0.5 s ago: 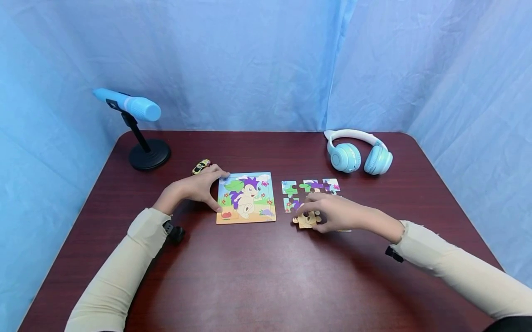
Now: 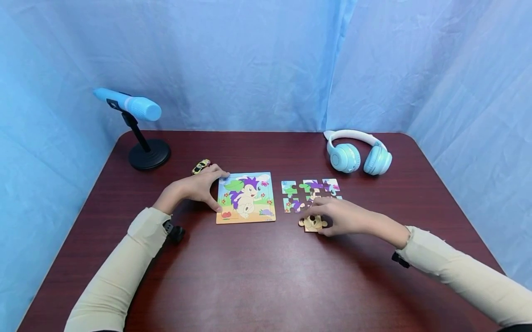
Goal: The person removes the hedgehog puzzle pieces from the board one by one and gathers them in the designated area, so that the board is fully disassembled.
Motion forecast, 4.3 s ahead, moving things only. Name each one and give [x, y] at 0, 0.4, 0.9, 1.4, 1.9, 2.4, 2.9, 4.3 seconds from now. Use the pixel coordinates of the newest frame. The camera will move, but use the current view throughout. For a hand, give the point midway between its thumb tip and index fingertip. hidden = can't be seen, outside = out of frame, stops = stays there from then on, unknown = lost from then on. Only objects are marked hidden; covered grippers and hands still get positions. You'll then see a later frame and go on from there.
right hand: [312, 223] [314, 224] [317, 224] [320, 225] [322, 223] [319, 222] [296, 217] [235, 213]

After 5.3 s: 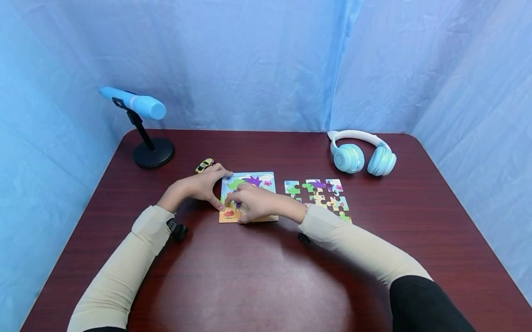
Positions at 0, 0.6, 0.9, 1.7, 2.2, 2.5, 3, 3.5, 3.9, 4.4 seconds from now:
orange jigsaw corner piece with red shape: [229, 214] [230, 214] [231, 214] [240, 213] [259, 215] [270, 216] [287, 221] [295, 226] stops
right hand: [237, 215] [236, 214] [237, 212] [248, 211] [266, 212] [277, 216] [292, 221] [299, 225] stops

